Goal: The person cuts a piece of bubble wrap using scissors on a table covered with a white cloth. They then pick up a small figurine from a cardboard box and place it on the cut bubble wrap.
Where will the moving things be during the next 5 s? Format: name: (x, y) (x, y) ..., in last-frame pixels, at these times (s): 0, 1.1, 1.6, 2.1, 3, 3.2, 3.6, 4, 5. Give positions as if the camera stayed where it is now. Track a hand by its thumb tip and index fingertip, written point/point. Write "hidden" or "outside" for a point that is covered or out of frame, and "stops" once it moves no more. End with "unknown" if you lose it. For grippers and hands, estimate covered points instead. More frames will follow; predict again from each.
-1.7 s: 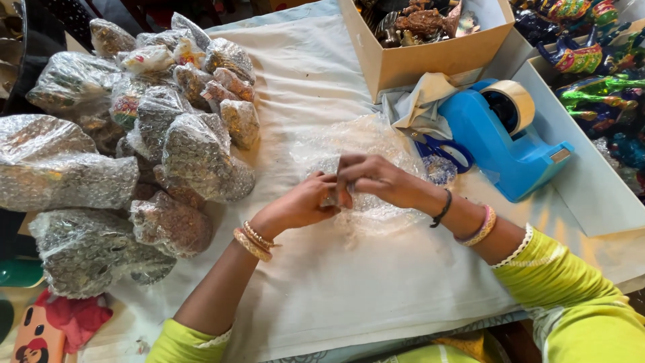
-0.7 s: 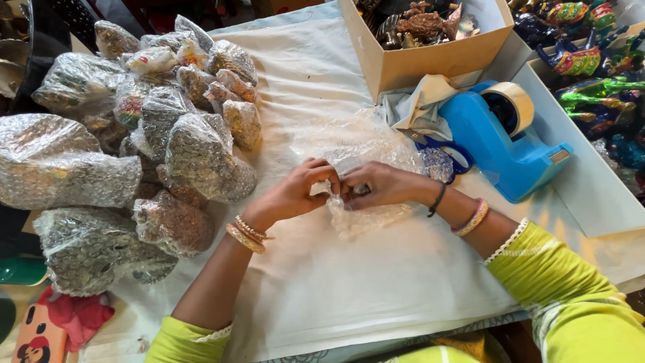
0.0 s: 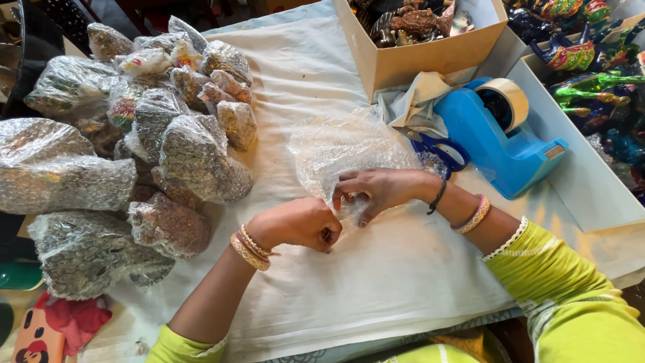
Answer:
left hand: (327, 248)/(327, 244) (316, 228)/(316, 222) (327, 213)/(330, 207) (328, 210)/(335, 205) (320, 203)/(323, 194) (328, 195)/(327, 191) (323, 169)/(328, 174) (330, 179)/(332, 174) (316, 179)/(318, 173)
right hand: (363, 229)/(340, 208) (356, 230)/(340, 205) (354, 228)/(341, 201) (353, 228)/(337, 201) (346, 217)/(337, 196) (343, 184)/(338, 181) (342, 180)/(348, 174) (340, 176)/(343, 186) (331, 197)/(323, 177)

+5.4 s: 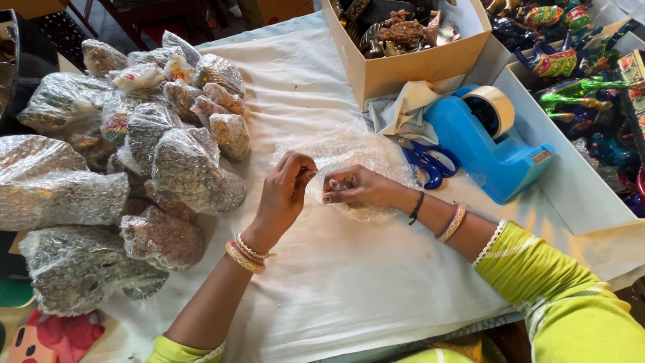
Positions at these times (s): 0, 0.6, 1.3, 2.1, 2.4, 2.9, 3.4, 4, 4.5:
clear bubble wrap sheet: (348, 169) (354, 171) (356, 171) (352, 193) (350, 193) (351, 196) (352, 195) (350, 196) (356, 190)
strip of clear tape: (315, 185) (291, 184) (296, 192) (323, 168) (324, 170) (329, 183) (335, 173) (328, 178) (322, 196)
left hand: (312, 173)/(312, 168) (265, 158)/(260, 150) (295, 170)/(294, 164) (317, 169)/(317, 159) (317, 171)/(319, 161) (325, 181)/(320, 166) (327, 183)/(327, 170) (320, 180)/(326, 171) (316, 206)/(321, 197)
right hand: (326, 201)/(329, 200) (327, 217)/(336, 206) (319, 214)/(310, 211) (343, 179)/(332, 169) (339, 183)/(331, 169) (333, 191)/(324, 177) (339, 180)/(344, 169) (335, 177)/(336, 171) (336, 203)/(332, 185)

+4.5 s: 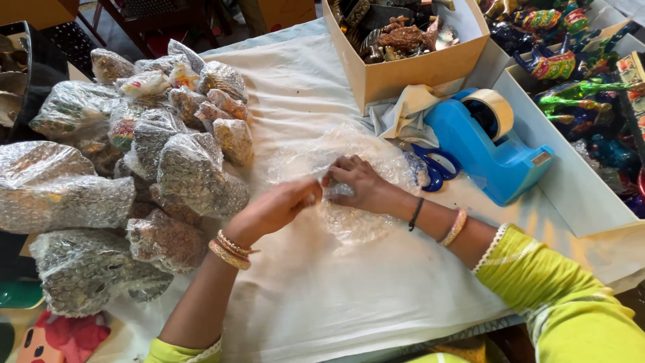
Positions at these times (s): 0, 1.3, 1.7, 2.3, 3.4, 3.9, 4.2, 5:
clear bubble wrap sheet: (351, 190) (329, 201) (337, 198) (329, 187) (324, 181) stops
left hand: (310, 205)/(315, 196) outside outside (330, 197)/(313, 148) (317, 183)/(310, 148) (299, 162)/(294, 142) (288, 161)/(284, 154) (319, 217)/(299, 212)
right hand: (331, 203)/(327, 184) (326, 214)/(317, 200) (326, 190)/(323, 178) (334, 180)/(332, 142) (352, 136)/(352, 131) (359, 127)/(362, 129) (356, 132)/(359, 133) (361, 116)/(355, 123)

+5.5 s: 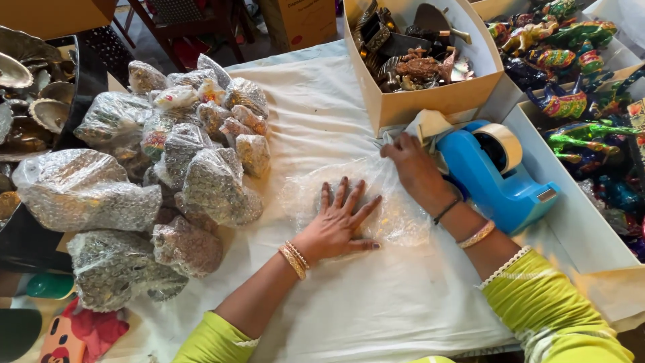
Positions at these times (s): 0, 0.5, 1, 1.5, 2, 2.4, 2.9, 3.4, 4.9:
clear bubble wrap sheet: (358, 202) (358, 201) (352, 202) (372, 216) (365, 207) (366, 195) (352, 201) (343, 208) (343, 208)
copper deity figurine: (421, 68) (421, 68) (421, 68) (421, 68) (421, 68) (421, 68) (421, 68) (421, 68) (320, 168)
left hand: (379, 246)/(379, 195) (364, 224)/(361, 183) (350, 273)/(348, 233) (326, 175)/(323, 170) (341, 181)/(336, 172) (363, 225)/(366, 181) (364, 231)/(361, 182) (360, 206)/(354, 184) (310, 169)/(324, 161)
right hand: (390, 161)/(384, 157) (370, 187)/(364, 173) (401, 220)/(387, 199) (438, 152)/(386, 163) (387, 157)/(396, 135) (394, 167)/(396, 140) (382, 202)/(392, 175) (436, 61)/(449, 51) (364, 143)/(370, 140)

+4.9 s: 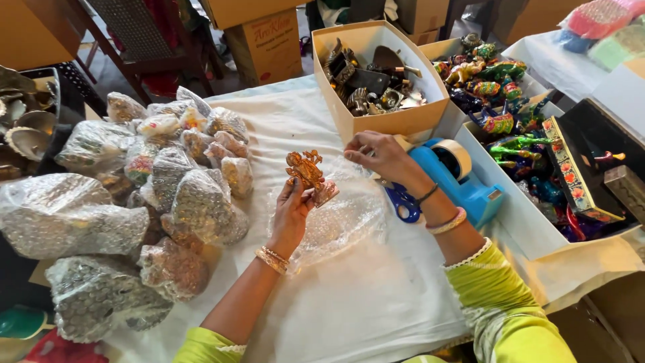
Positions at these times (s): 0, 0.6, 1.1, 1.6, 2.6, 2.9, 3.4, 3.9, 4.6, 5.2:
copper deity figurine: (309, 176) (371, 85) (392, 79) (397, 87) stops
left hand: (297, 181)/(310, 173) (319, 193)/(317, 188) (332, 204)/(330, 200) (333, 207)/(334, 204) (330, 207)/(330, 204) (331, 207)/(331, 203) (331, 209)/(330, 206) stops
right hand: (346, 154)/(350, 152) (363, 110)/(374, 95) (399, 99)/(397, 70) (402, 68)/(409, 67) (435, 56)/(425, 54) (473, 57)/(472, 52) (359, 119)/(357, 107) (384, 50)/(379, 51) (409, 57)/(404, 52) (380, 100)/(381, 99)

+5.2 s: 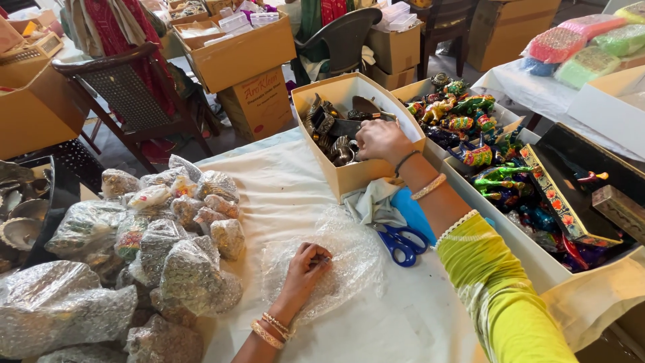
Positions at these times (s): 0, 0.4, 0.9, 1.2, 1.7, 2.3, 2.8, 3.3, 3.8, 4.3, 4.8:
small dark metal figurine: hidden hidden (336, 99) (337, 123) (335, 138) hidden hidden hidden hidden hidden hidden
right hand: (363, 147)/(364, 146) (337, 123)/(326, 117) (340, 95)/(347, 94) (338, 116)/(345, 113) (330, 144)/(339, 138) (317, 136)/(314, 131) (324, 135)/(331, 128) (319, 109)/(338, 114) (327, 144)/(325, 140) (334, 122)/(328, 114) (339, 140)/(332, 131)

